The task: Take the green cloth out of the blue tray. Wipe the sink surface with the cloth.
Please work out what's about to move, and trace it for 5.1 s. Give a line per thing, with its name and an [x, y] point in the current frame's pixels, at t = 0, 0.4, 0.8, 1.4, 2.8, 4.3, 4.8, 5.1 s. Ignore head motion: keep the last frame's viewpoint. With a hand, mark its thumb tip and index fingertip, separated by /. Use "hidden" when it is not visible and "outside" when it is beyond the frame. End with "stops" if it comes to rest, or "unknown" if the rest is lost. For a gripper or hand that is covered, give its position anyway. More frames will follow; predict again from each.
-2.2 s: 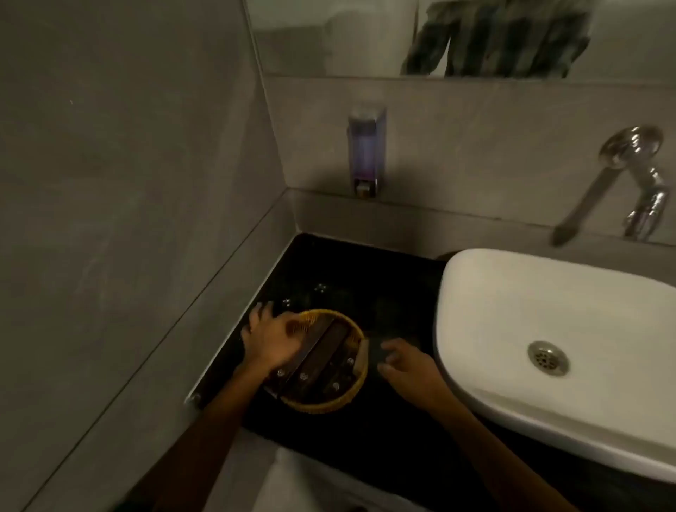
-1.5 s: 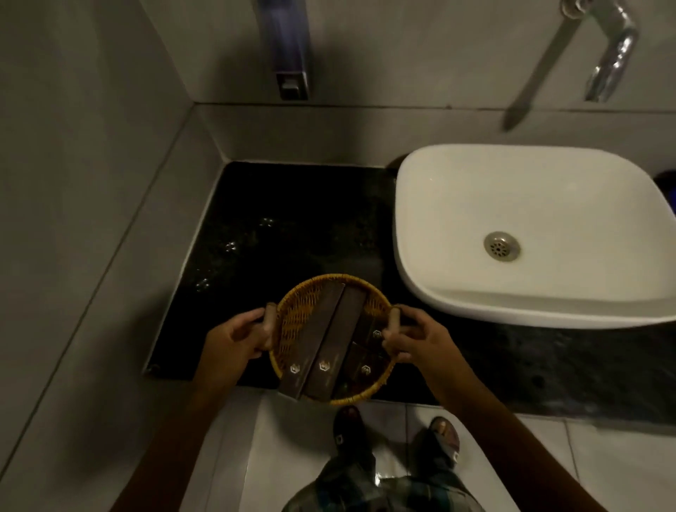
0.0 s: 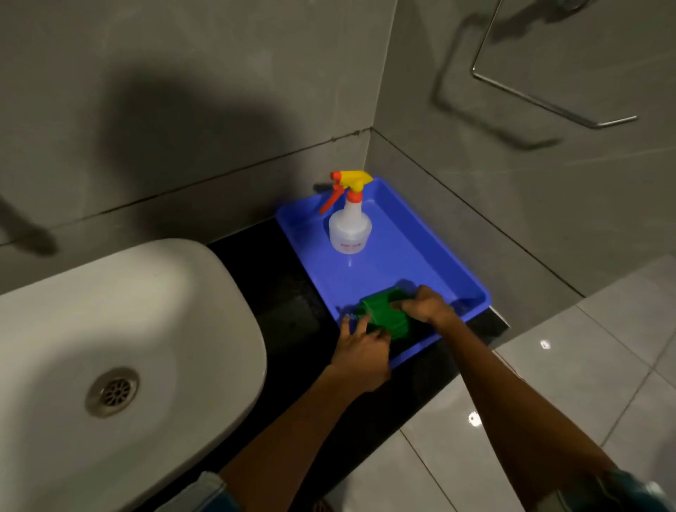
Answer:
folded green cloth: [386, 314] [377, 319] outside outside outside outside outside outside
left hand: [382, 360]/[383, 333] [348, 337]/[355, 310] outside outside outside outside outside outside
right hand: [393, 306]/[416, 296] [374, 302]/[390, 296] [15, 384]/outside outside outside outside outside outside

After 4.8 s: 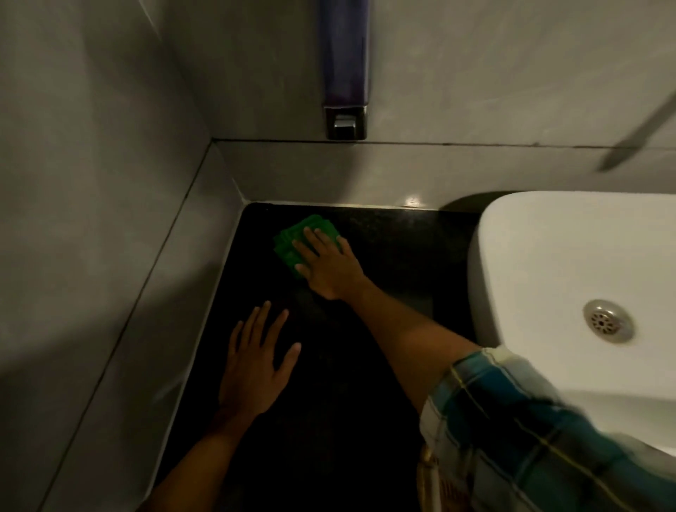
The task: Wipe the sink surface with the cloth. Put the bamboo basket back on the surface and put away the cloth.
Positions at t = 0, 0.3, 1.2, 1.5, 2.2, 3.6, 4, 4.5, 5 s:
round bamboo basket with brown boxes: [438, 483] [438, 483] [438, 483] [438, 483] [438, 483] [438, 483] [504, 501] [325, 434] [319, 408]
folded green cloth: [306, 243] [440, 232] [274, 486] [358, 414] [252, 416] [384, 308] stops
left hand: [295, 343]/[282, 312] [297, 344]/[283, 310] [211, 487]/[196, 441] [210, 490]/[199, 446] [213, 481]/[203, 448] [404, 411]/[397, 376] [447, 507]/[432, 447] [244, 412]/[242, 393] [322, 342]/[324, 314]
right hand: [300, 268]/[299, 243] [413, 251]/[437, 232] outside/[249, 499] [334, 442]/[355, 391] [263, 457]/[242, 420] [488, 419]/[480, 403] outside [391, 470]/[402, 455] [407, 338]/[414, 335]

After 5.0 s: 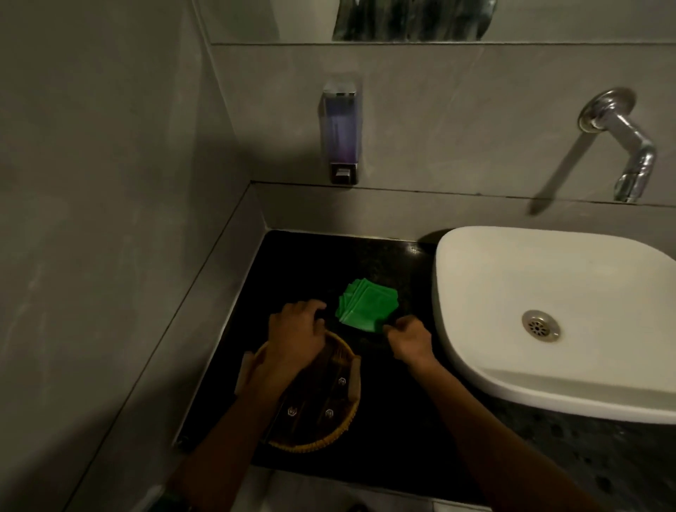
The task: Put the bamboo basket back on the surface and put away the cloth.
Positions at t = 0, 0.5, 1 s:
folded green cloth: [368, 305] [375, 297] outside
left hand: [319, 320]/[322, 302] [365, 300]/[341, 288] outside
right hand: [383, 327]/[390, 329] [387, 297]/[380, 294] outside

